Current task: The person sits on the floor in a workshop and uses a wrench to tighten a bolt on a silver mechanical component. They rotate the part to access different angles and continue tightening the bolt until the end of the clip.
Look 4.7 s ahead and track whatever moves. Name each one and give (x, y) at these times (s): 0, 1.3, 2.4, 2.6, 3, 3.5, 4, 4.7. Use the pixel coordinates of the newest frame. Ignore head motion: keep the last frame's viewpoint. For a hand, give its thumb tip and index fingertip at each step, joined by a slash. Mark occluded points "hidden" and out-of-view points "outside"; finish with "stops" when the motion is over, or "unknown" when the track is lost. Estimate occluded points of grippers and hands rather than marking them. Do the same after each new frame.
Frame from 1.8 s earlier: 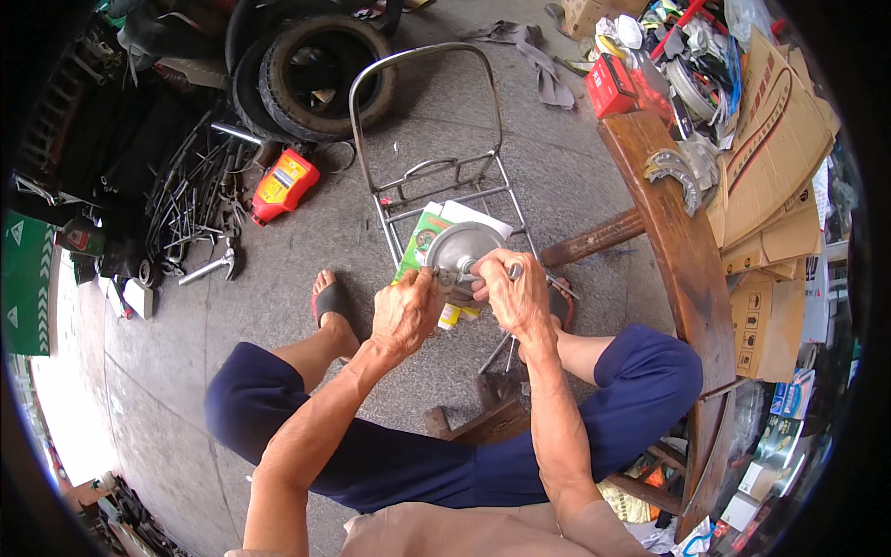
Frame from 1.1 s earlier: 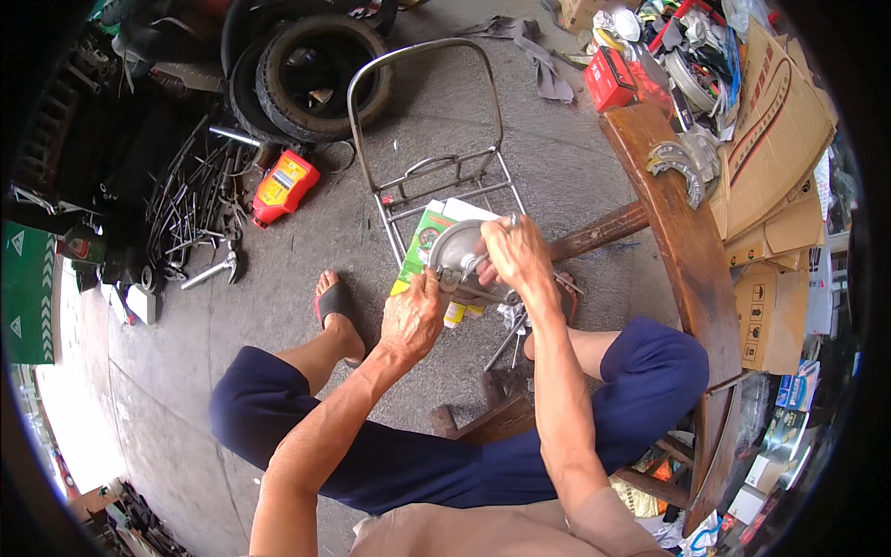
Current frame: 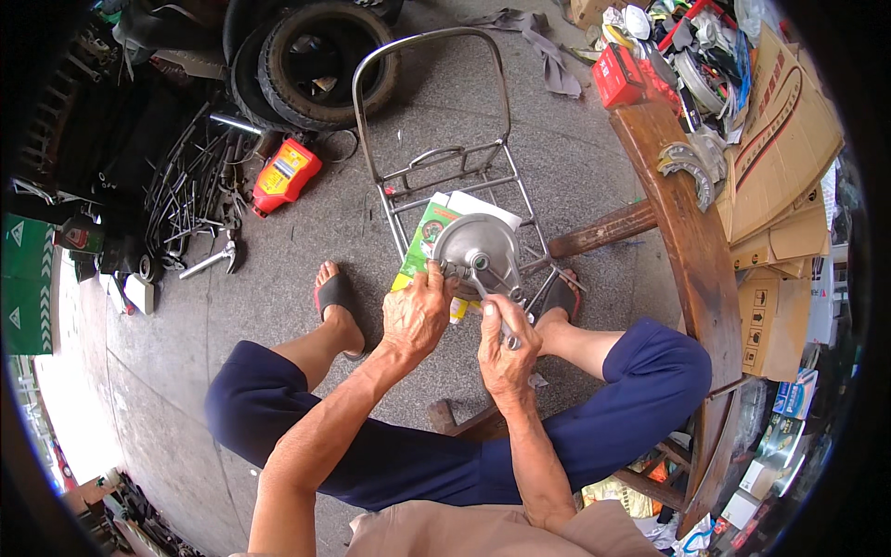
silver combination wrench: (493, 309) (492, 261) (499, 243) (490, 227) (500, 288) (497, 263) stops
small dark wrench: hidden hidden hidden hidden hidden (421, 254) (424, 262) (429, 273)
left hand: (452, 284)/(433, 265) (451, 282)/(440, 265) (450, 283)/(440, 263) (451, 282)/(441, 264) (451, 283)/(439, 263) (427, 259)/(423, 250) (437, 273)/(435, 271) (432, 282)/(436, 261)
right hand: (492, 308)/(493, 300) (488, 255)/(494, 256) (500, 222)/(502, 240) (483, 213)/(492, 232) (501, 283)/(499, 284) (497, 257)/(494, 260) stops

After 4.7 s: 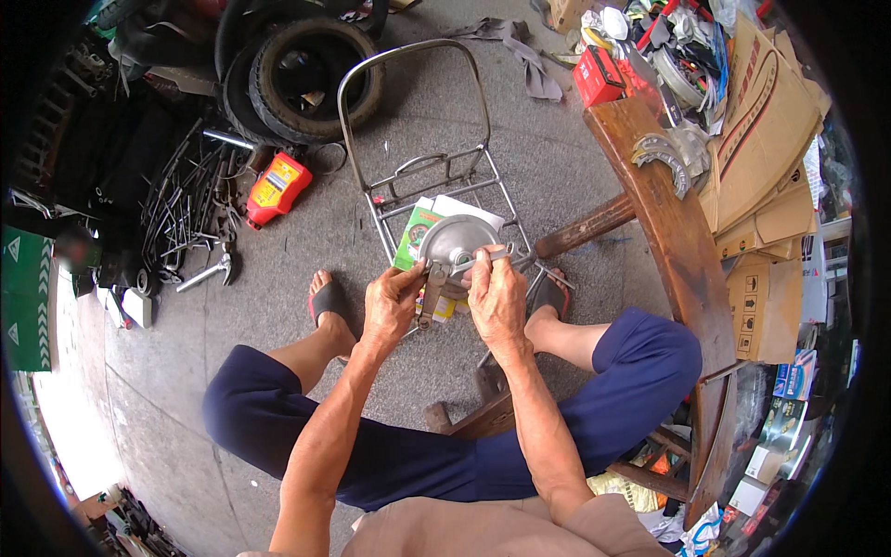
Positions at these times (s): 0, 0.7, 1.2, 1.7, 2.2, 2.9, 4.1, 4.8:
small dark wrench: (416, 274) (419, 277) (417, 274) (416, 273) (418, 272) (418, 272) (420, 275) (394, 256)
left hand: (419, 283)/(423, 263) (417, 286)/(425, 268) (415, 287)/(422, 264) (416, 286)/(422, 263) (417, 285)/(422, 267) (418, 285)/(425, 265) (421, 284)/(426, 267) (398, 270)/(399, 253)

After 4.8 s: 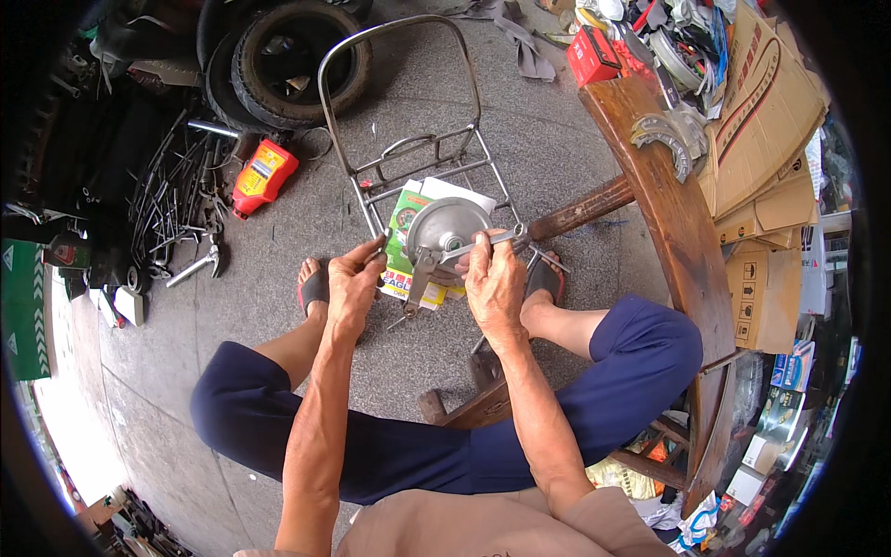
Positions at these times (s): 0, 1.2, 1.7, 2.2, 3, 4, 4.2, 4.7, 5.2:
silver combination wrench: (483, 242) (480, 238) (483, 241) (485, 241) (485, 237) (487, 238) (485, 240) (490, 246) (480, 284)
small dark wrench: (380, 242) (405, 259) (391, 257) (408, 259) (408, 258) (412, 257) (408, 263) (390, 240) (406, 258)
left hand: (384, 257)/(385, 238) (407, 271)/(413, 247) (394, 266)/(398, 249) (405, 271)/(413, 256) (410, 267)/(414, 251) (413, 266)/(417, 253) (407, 278)/(415, 261) (388, 253)/(393, 236) (400, 267)/(408, 251)
right hand: (474, 241)/(476, 239) (474, 232)/(475, 235) (475, 237)/(476, 239) (478, 235)/(478, 238) (481, 231)/(479, 237) (480, 232)/(482, 234) (481, 233)/(480, 238) (483, 241)/(481, 244) (474, 283)/(473, 277)

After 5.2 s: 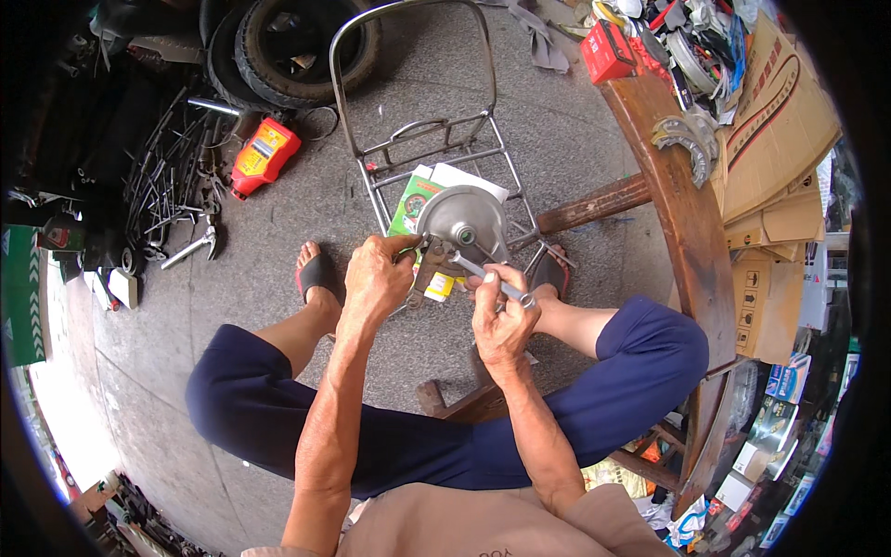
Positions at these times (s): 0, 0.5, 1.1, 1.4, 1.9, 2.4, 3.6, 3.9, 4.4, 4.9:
silver combination wrench: (491, 278) (471, 295) (463, 299) (465, 295) (462, 294) (465, 294) (471, 290) (470, 292) (462, 296) (461, 296)
small dark wrench: (415, 246) (417, 247) (415, 251) (412, 250) (390, 231) (419, 242) (403, 248) (413, 249) stops
left hand: (408, 256)/(417, 239) (410, 257)/(417, 242) (413, 265)/(421, 241) (413, 268)/(420, 242) (392, 247)/(397, 224) (409, 253)/(420, 238) (396, 259)/(404, 238) (403, 265)/(414, 243) (410, 259)/(417, 242) (416, 267)/(421, 246)
right hand: (486, 277)/(485, 270) (464, 301)/(469, 279) (459, 309)/(461, 288) (463, 305)/(462, 286) (460, 303)/(460, 286) (462, 303)/(460, 288) (471, 287)/(465, 283) (470, 292)/(467, 285) (455, 306)/(457, 290) (455, 305)/(455, 287)

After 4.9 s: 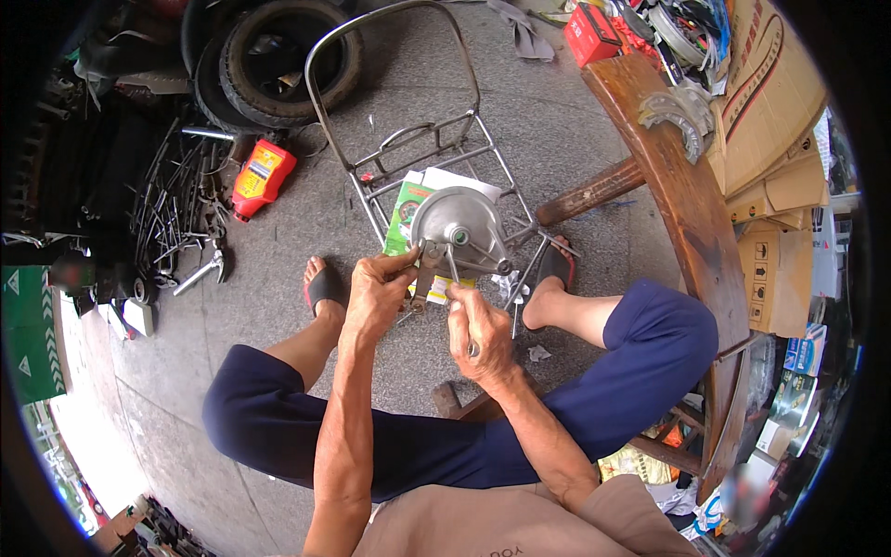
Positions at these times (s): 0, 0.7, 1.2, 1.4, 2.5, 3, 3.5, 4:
small dark wrench: (414, 256) (396, 251) (415, 250) (419, 249) (407, 256) (406, 254) (410, 252) (414, 249)
left hand: (415, 273)/(419, 252) (398, 258)/(396, 238) (406, 261)/(412, 249) (411, 262)/(416, 253) (406, 273)/(414, 252) (407, 265)/(409, 246) stops

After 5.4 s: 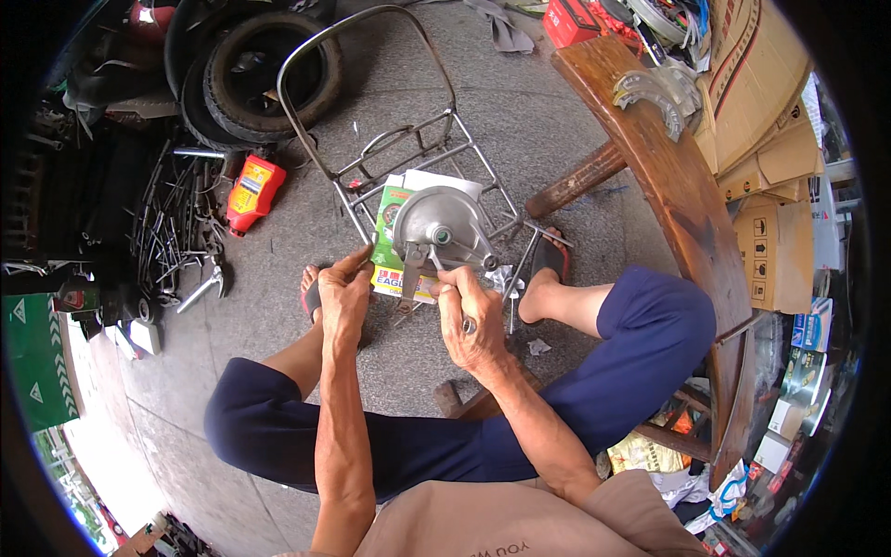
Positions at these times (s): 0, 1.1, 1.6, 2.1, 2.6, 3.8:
small dark wrench: (369, 251) (397, 259) (393, 260) (399, 259) (391, 259) (399, 259)
left hand: (371, 264)/(374, 247) (400, 270)/(401, 250) (393, 270)/(394, 254) (398, 275)/(401, 253) (392, 270)/(394, 250) (398, 275)/(399, 254)

